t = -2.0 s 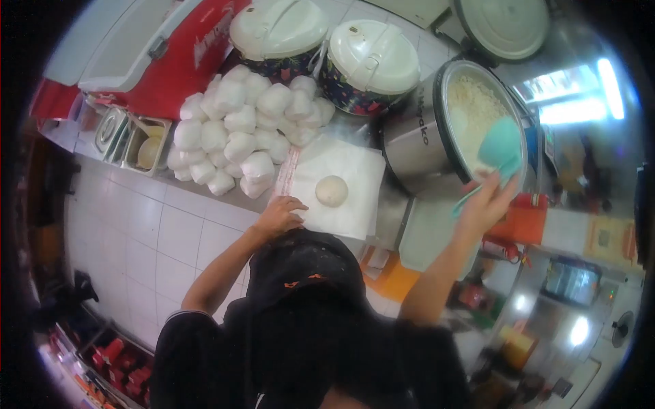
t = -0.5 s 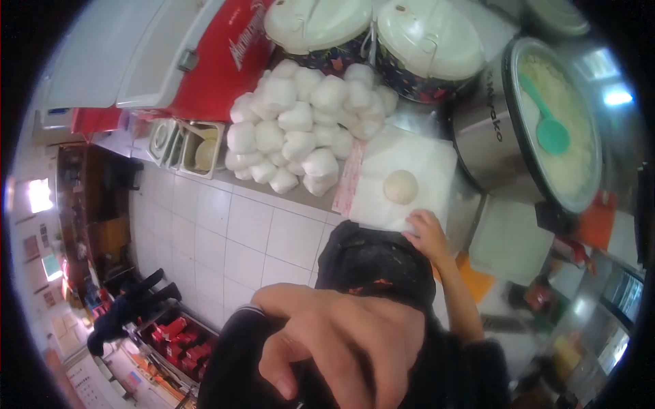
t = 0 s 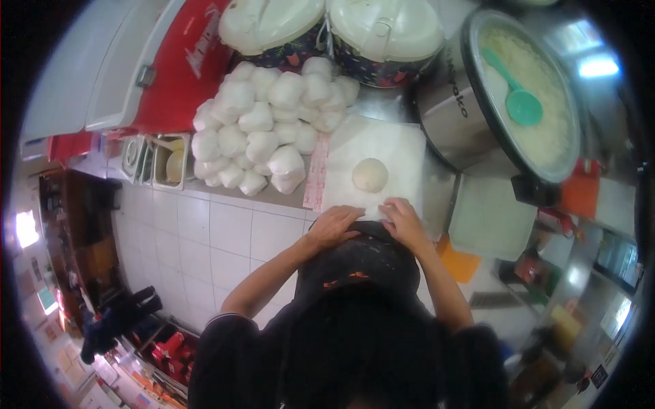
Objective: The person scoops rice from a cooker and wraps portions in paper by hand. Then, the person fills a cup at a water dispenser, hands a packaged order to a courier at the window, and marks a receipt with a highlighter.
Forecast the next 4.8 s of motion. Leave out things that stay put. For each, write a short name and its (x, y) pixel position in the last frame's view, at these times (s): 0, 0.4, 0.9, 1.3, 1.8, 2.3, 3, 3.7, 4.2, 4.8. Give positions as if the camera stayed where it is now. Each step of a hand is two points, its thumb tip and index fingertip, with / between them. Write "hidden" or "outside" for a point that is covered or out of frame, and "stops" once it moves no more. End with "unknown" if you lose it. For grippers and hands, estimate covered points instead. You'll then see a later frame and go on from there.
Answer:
round rice portion: (369, 175) (369, 175) (369, 175) (369, 175) (370, 190) (369, 187) (370, 189) (370, 191) (371, 191) (380, 211)
white wrapping paper sheet: (372, 170) (374, 170) (375, 170) (372, 186) (371, 178) (372, 183) (358, 214) (365, 192) (365, 194) (373, 215)
left hand: (359, 231)/(363, 212) (355, 223)/(360, 209) (353, 211)/(353, 204) (339, 211)/(342, 207) (337, 178)/(334, 177) (358, 223)/(372, 211) (353, 219)/(365, 207) (355, 171)/(353, 164) (350, 194)/(350, 188) (356, 212)/(349, 207)
right hand: (385, 222)/(383, 208) (386, 224)/(384, 210) (395, 214)/(398, 199) (407, 223)/(409, 216) (404, 194)/(410, 192) (385, 165)/(381, 152) (367, 211)/(366, 192) (390, 186)/(396, 182) (384, 197)/(385, 195) (391, 218)/(370, 201)

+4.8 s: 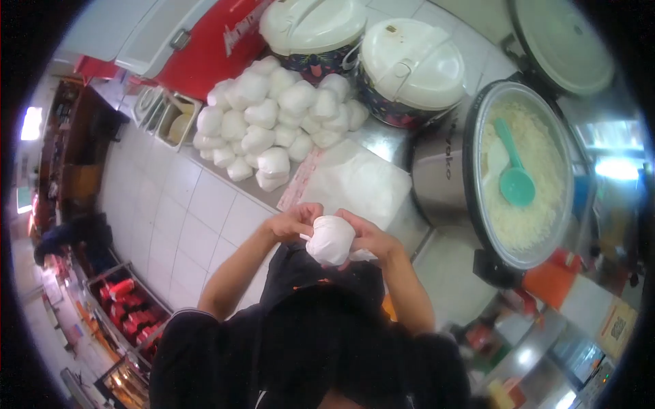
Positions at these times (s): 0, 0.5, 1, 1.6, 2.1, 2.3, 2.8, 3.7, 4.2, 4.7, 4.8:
round rice portion: (331, 239) (224, 256) (156, 304) (172, 182) hidden hidden hidden hidden hidden hidden hidden
white wrapping paper sheet: (331, 239) (286, 233) (239, 268) (218, 154) hidden hidden hidden hidden hidden hidden hidden
dark brown cup: hidden hidden hidden hidden hidden hidden hidden (132, 71) (130, 69) (132, 41) (134, 42)
left hand: (314, 232)/(310, 225) (285, 223)/(291, 222) (250, 292)/(250, 256) (203, 224)/(220, 212) (187, 244)/(192, 239) (176, 238)/(180, 233) (160, 220)/(166, 223) (110, 113)/(110, 116) (118, 76)/(122, 61) (122, 47)/(123, 35) (123, 47)/(124, 35)
right hand: (342, 248)/(330, 226) (299, 244)/(302, 230) (247, 251)/(225, 228) (208, 168)/(230, 143) (210, 141)/(219, 118) (215, 142)/(230, 116) (209, 99)/(217, 88) (100, 94)/(96, 91) (93, 96)/(96, 93) (107, 36)/(111, 36) (110, 35)/(113, 37)

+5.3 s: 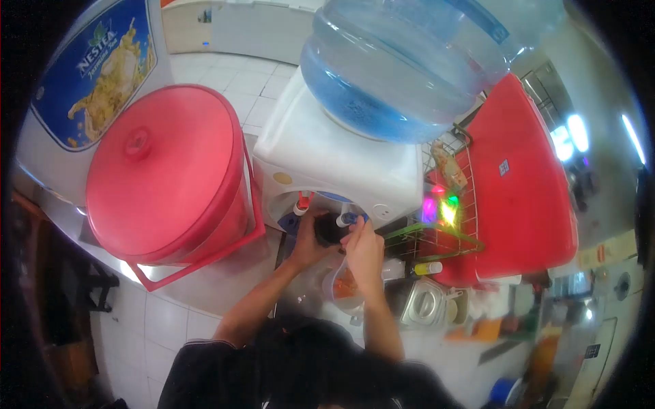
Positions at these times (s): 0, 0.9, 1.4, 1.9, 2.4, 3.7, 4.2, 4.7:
dark brown cup: (329, 229) (333, 226) (333, 224) (332, 226) (333, 226) (327, 225) (318, 245) (195, 343)
blue dispenser tap lever: (349, 219) (348, 225) (348, 223) (344, 226) (347, 225) (352, 221) (349, 240) hidden
left hand: (340, 245)/(324, 213) (341, 250)/(318, 215) (342, 250)/(319, 213) (342, 250)/(320, 214) (343, 248)/(323, 215) (342, 244)/(323, 214) (326, 268)/(305, 237) (201, 360)/(176, 346)
right hand: (357, 220)/(354, 229) (350, 227)/(357, 229) (351, 224)/(364, 219) (345, 224)/(357, 217) (354, 223)/(357, 226) (360, 222)/(360, 234) (342, 267)/(355, 261) (181, 380)/(172, 365)

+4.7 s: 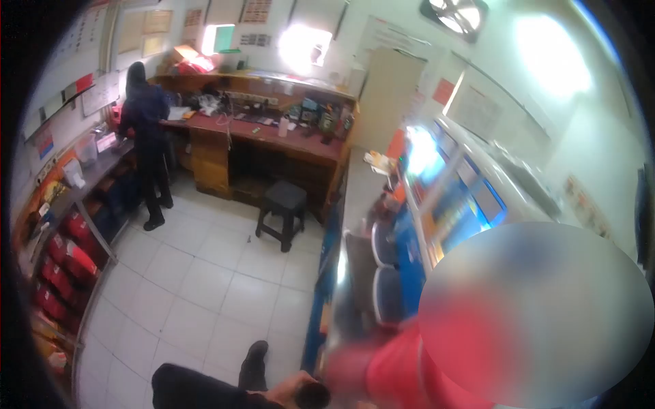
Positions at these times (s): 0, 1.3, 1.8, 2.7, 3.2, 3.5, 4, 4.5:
dark brown cup: (311, 395) (231, 132) (238, 108) (235, 105) (240, 110) (247, 116) (246, 121) (246, 122)
printed order receipt: hidden (276, 67) (276, 67) (267, 69) (267, 72) (267, 70) (264, 73) (263, 75)
left hand: outside/(317, 385) (239, 126)/(230, 119) (244, 103)/(239, 98) (242, 101)/(236, 97) (246, 105)/(241, 102) (251, 111)/(247, 107) (248, 117)/(244, 113) (242, 110)/(237, 108)
right hand: outside/(315, 394) (261, 152)/(261, 153) (267, 166)/(266, 169) (268, 79)/(272, 81) stops

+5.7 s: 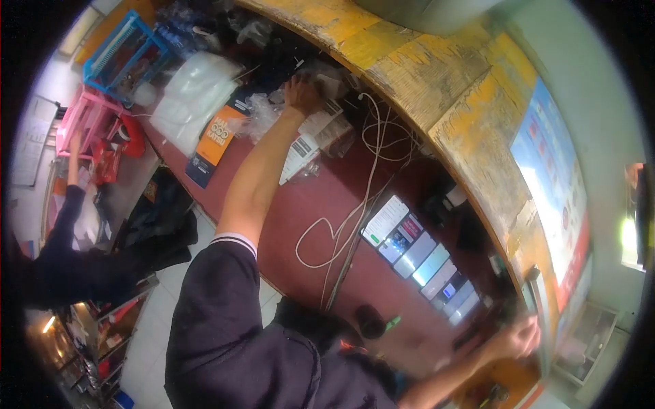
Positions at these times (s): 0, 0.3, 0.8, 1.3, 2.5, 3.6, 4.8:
dark brown cup: (369, 322) (369, 322) (369, 322) (369, 322) (369, 322) (369, 323) outside
left hand: (321, 94)/(319, 86) (296, 147)/(294, 139) (430, 405)/(441, 385) outside (467, 378)/(471, 369) (377, 345)/(381, 321) outside
right hand: (533, 317)/(537, 317) (533, 317)/(535, 315) (478, 377)/(491, 371) outside (627, 305)/(629, 297) (577, 339)/(587, 334) (398, 365)/(402, 359)

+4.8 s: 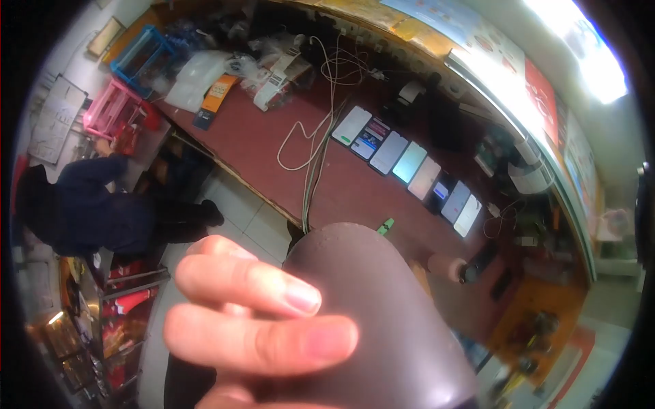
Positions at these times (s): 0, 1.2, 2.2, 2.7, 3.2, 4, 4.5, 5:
dark brown cup: (374, 322) (302, 308) (338, 268) (371, 235) (388, 177) (355, 196) stops
curled white receipt strip: (410, 92) (410, 92) (410, 92) (410, 92) (410, 92) hidden hidden (398, 113)
right hand: (401, 272)/(406, 266) (390, 267)/(397, 265) (390, 273)/(395, 268) (389, 270)/(396, 265) (390, 276)/(400, 269) (426, 95)/(429, 98) (406, 85)/(409, 88) (378, 130)/(374, 128)

